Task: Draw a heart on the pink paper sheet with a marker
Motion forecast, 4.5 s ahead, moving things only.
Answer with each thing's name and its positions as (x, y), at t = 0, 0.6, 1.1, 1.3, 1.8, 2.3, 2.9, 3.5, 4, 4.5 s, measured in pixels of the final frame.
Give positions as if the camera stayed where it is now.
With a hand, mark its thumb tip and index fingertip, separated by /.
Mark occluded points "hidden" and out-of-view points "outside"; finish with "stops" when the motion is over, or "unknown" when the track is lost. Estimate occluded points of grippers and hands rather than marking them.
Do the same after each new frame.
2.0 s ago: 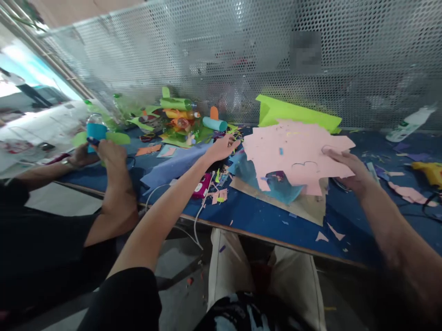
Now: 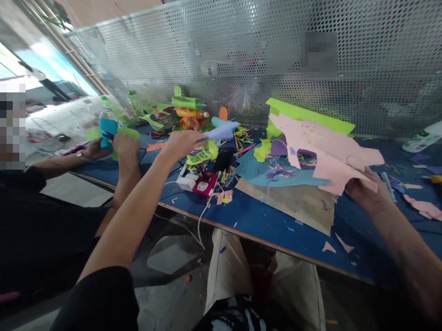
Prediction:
pink paper sheet: (325, 152) (307, 164) (295, 173) (292, 168) stops
lavender-blue paper sheet: (218, 133) (208, 146) stops
white marker with blue end: hidden hidden hidden (274, 163) (305, 181) (307, 183) (294, 179) (294, 181) stops
blue marker cap: hidden hidden hidden (289, 158) (291, 182) (291, 184) hidden hidden hidden hidden

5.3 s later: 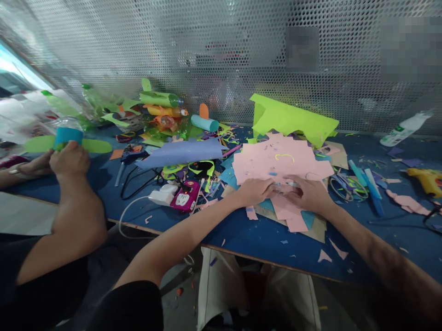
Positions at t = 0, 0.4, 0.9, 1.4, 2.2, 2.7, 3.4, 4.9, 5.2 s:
white marker with blue end: (290, 188) (301, 178) (299, 185) (301, 192) (299, 191) (298, 191) (302, 186) (304, 189) (309, 187)
left hand: (274, 189)/(273, 187) (267, 185)/(261, 187) (268, 185)/(263, 177) (266, 185)/(266, 180) (267, 184)/(266, 182) (268, 184)/(267, 182) (268, 185)/(265, 184) stops
right hand: (284, 194)/(283, 179) (297, 184)/(295, 175) (292, 178)/(289, 184) (285, 187)/(295, 193) (284, 188)/(295, 193) (283, 189)/(295, 194) (287, 182)/(297, 189) (289, 186)/(300, 192) (293, 183)/(305, 190)

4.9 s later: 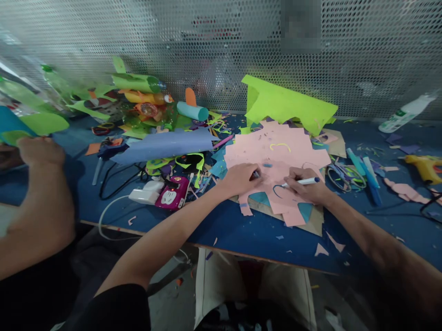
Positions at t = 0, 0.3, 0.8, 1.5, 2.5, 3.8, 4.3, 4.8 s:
white marker with blue end: (301, 182) (306, 179) (305, 181) (312, 181) (314, 182) (316, 190) (326, 189) (325, 192)
right hand: (285, 179)/(297, 185) (289, 176)/(302, 183) (288, 178)/(300, 184) (295, 177)/(304, 182) (297, 177)/(309, 184) (297, 187)/(313, 191) (306, 185)/(301, 184) unknown

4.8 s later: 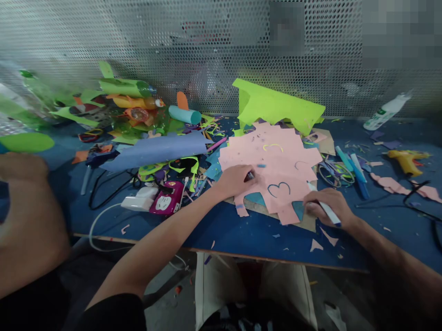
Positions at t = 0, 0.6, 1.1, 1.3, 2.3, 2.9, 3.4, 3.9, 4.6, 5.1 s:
white marker with blue end: (317, 189) (317, 193) (313, 197) (314, 199) (302, 177) (288, 182) (290, 182) (292, 181) (321, 180) (312, 205)

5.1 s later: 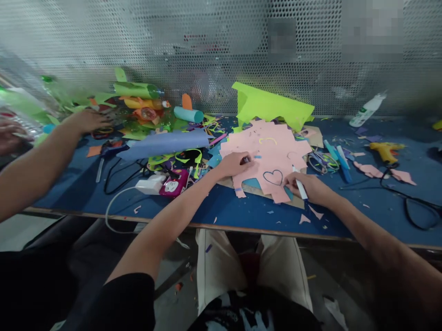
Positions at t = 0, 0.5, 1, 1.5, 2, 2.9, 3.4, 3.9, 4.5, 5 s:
white marker with blue end: (300, 187) (334, 145) (296, 149) (289, 158) (288, 154) (283, 164) (280, 167) (281, 169) (286, 168) (306, 148)
blue marker cap: (246, 160) (249, 159) (249, 154) (247, 155) (247, 154) (248, 154) (250, 156) (250, 157) (250, 156) (256, 149)
left hand: (252, 164)/(252, 165) (254, 165)/(251, 164) (255, 160)/(250, 160) (251, 159)/(249, 160) (252, 159)/(250, 159) (258, 159)/(252, 158) (258, 160)/(255, 157) (257, 161)/(255, 157) (257, 161)/(251, 161) (258, 152)/(260, 151)
right hand: (289, 189)/(291, 188) (321, 141)/(331, 143) (303, 141)/(288, 152) (279, 161)/(274, 158) (279, 159)/(276, 162) (269, 164)/(278, 168) (268, 167)/(276, 170) (268, 170)/(280, 171) (275, 171)/(287, 170) (295, 144)/(293, 147)

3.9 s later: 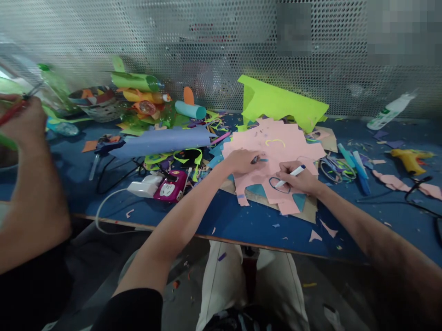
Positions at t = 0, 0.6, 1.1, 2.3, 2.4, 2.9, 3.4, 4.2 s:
white marker with blue end: (291, 176) (296, 175) (323, 154) (303, 160) (303, 160) (300, 164) (302, 164) (308, 163)
blue marker cap: (256, 159) (256, 159) (264, 152) (276, 155) (277, 155) (278, 161) (281, 162) (284, 162)
left hand: (264, 165)/(261, 160) (264, 164)/(257, 163) (266, 155)/(267, 154) (279, 157)/(282, 153) (280, 158)/(282, 155) (280, 164)/(285, 163) (284, 167)/(286, 165) (284, 166)/(288, 165)
right hand: (276, 175)/(290, 178) (284, 178)/(298, 177) (310, 148)/(307, 151) (302, 159)/(295, 157) (301, 159)/(294, 157) (297, 161)/(292, 164) (300, 160)/(297, 168) (301, 160)/(300, 167)

